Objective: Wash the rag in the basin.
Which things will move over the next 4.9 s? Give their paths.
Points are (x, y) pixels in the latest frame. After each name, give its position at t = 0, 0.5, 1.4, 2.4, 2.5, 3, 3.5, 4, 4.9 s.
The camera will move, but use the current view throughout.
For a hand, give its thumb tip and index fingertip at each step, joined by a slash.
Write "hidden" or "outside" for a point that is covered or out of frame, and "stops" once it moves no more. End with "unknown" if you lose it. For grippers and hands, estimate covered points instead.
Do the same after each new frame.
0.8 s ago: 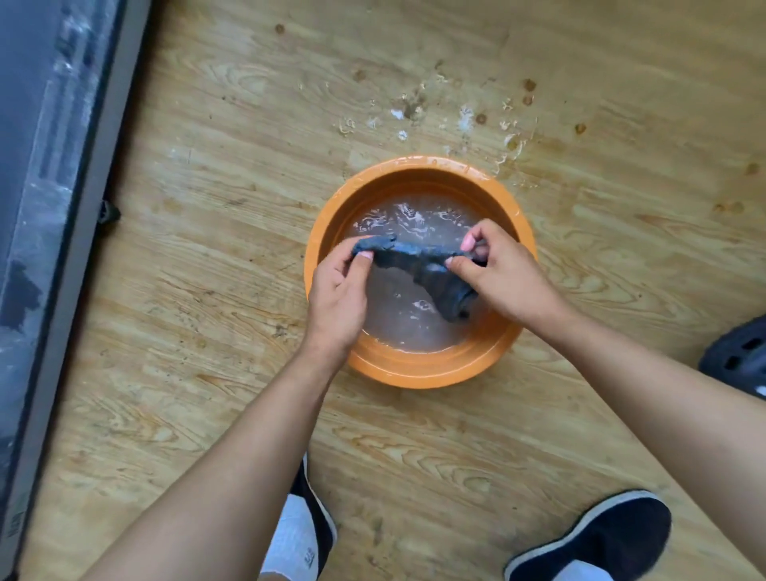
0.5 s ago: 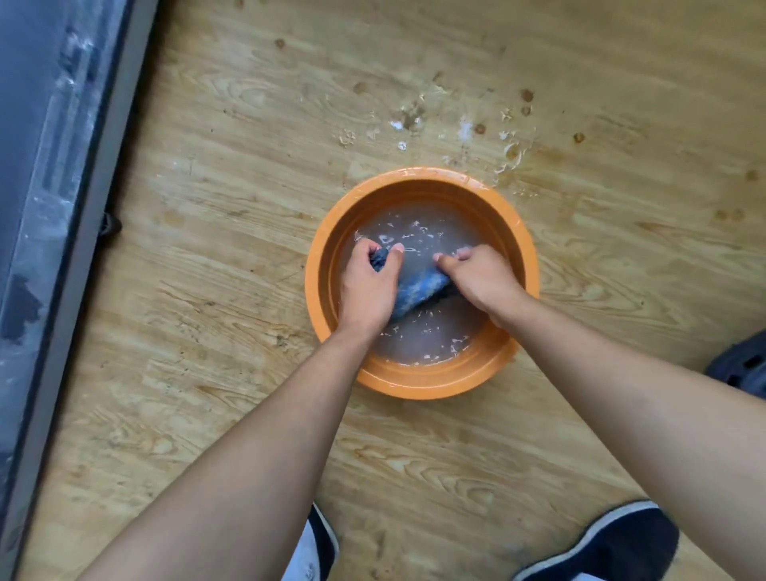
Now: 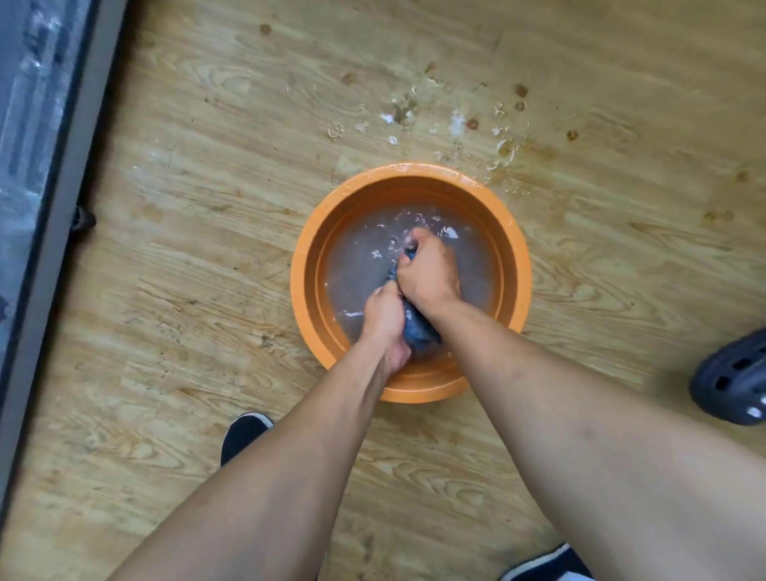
dark blue-gray rag: (414, 314) (407, 322) (399, 289) (395, 298) (394, 276) (408, 285) (403, 289) (428, 293) (408, 290)
left hand: (401, 283)/(416, 285) (400, 278)/(407, 283) (405, 287)/(415, 302) (375, 251)/(392, 267) (367, 234)/(377, 270) (413, 285)/(410, 276) (394, 279)/(403, 280) (398, 335)/(445, 305) (397, 273)/(402, 254)
right hand: (405, 256)/(404, 252) (394, 263)/(403, 270) (407, 282)/(403, 276) (386, 253)/(389, 266) (406, 243)/(407, 260) (424, 271)/(413, 270) (427, 260)/(397, 277) (423, 252)/(422, 270) (398, 268)/(377, 270)

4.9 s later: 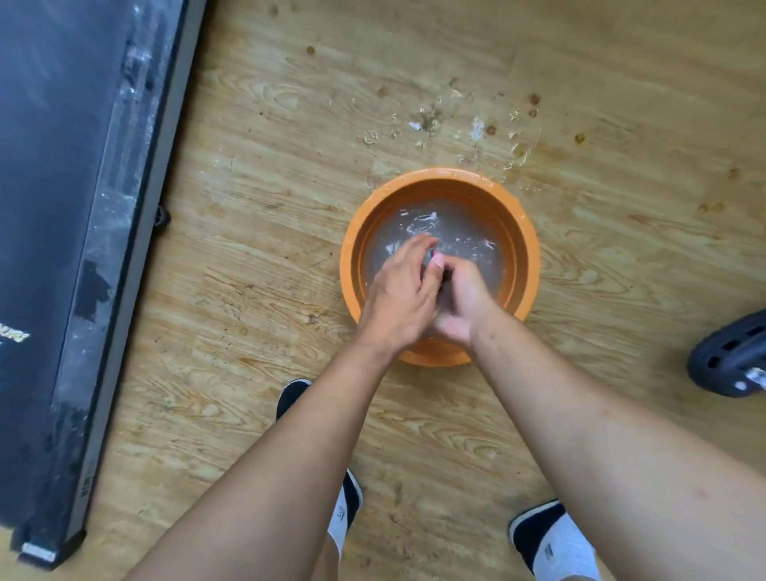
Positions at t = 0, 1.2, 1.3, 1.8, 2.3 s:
dark blue-gray rag: (438, 273) (450, 274) (452, 274) (442, 283) (434, 290)
left hand: (431, 259)/(433, 244) (461, 245)/(476, 241) (445, 258)/(464, 252) (416, 278)/(441, 266) (419, 267)/(433, 275)
right hand: (429, 256)/(412, 257) (467, 219)/(435, 235) (467, 221)/(426, 244) (453, 247)/(414, 245) (446, 279)/(434, 271)

